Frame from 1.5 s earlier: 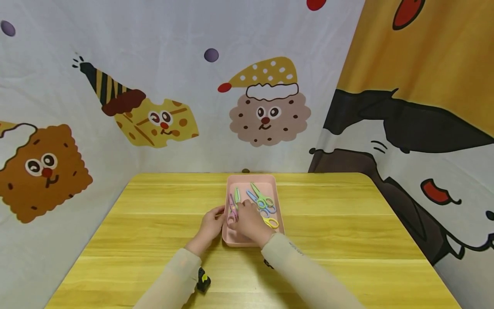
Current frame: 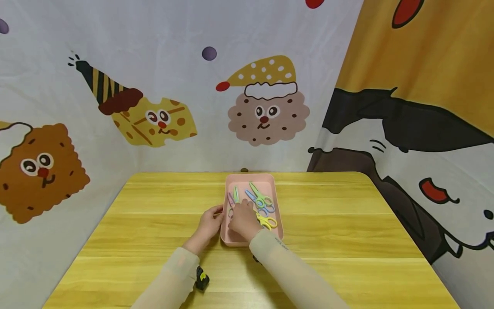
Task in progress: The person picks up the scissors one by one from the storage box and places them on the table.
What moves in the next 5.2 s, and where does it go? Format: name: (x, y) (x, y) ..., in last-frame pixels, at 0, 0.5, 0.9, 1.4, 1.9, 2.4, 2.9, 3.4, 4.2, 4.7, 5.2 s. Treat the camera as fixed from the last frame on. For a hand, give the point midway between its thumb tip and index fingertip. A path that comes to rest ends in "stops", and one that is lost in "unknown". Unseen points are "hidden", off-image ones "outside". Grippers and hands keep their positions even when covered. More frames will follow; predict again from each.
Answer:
pink scissors: (233, 208) (234, 207) (234, 206) (237, 204) (242, 202) (247, 198) (256, 196) (265, 193) (276, 190) (282, 190) (286, 189)
right hand: (233, 221) (235, 220) (238, 219) (239, 218) (243, 215) (249, 209) (258, 205) (267, 201) (278, 197) (284, 197) (289, 198)

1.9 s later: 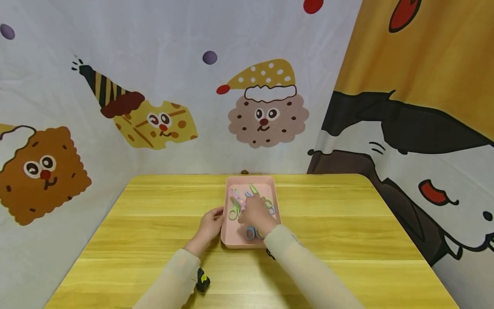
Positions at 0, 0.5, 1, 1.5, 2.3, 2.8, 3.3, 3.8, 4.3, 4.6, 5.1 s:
pink scissors: (242, 203) (247, 199) (256, 197) (265, 195) (276, 192) (282, 191) (286, 191) (290, 192) (292, 195) stops
right hand: (243, 217) (249, 210) (258, 207) (267, 203) (278, 198) (284, 199) (288, 200) (294, 200) (296, 203) stops

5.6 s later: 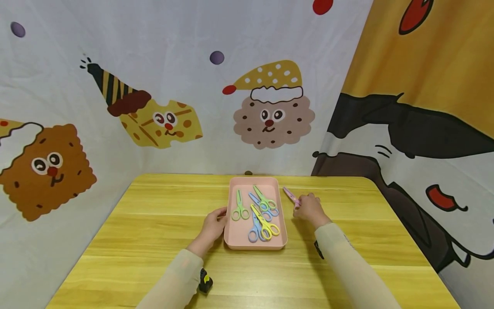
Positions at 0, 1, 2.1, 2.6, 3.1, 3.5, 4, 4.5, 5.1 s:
right hand: (299, 210) (300, 211) (299, 210) (299, 211) (299, 211) (298, 210) (297, 207) (292, 197) (284, 196)

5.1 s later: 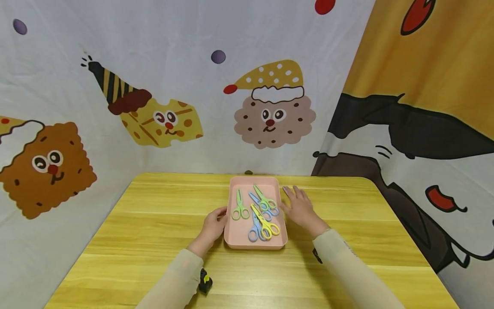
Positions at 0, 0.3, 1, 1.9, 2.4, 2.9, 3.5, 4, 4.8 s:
right hand: (284, 196) (278, 196) (261, 202) (244, 203) (239, 204) (237, 206) (237, 208) (237, 213) (238, 214)

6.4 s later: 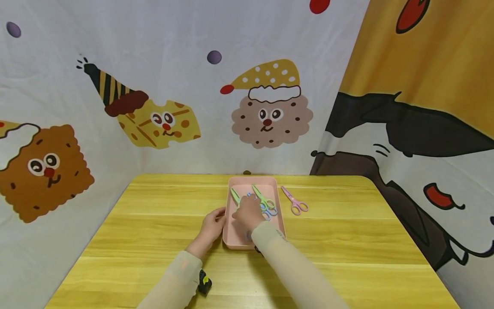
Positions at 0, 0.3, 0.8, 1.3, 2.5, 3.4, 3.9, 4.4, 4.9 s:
green scissors: (239, 202) (240, 201) (241, 198) (246, 198) (256, 197) (264, 196) (269, 195) (276, 195) (283, 195)
right hand: (239, 210) (241, 210) (242, 209) (248, 208) (259, 205) (267, 204) (271, 202) (276, 200) (284, 200)

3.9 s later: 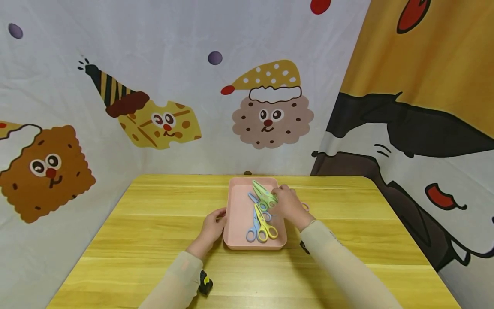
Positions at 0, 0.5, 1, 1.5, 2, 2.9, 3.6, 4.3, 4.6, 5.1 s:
green scissors: (269, 196) (276, 195) (283, 195) (289, 196) (295, 196) (305, 196) (311, 197) (314, 200) stops
right hand: (271, 203) (277, 201) (285, 200) (292, 201) (298, 201) (308, 202) (314, 203) (318, 207) stops

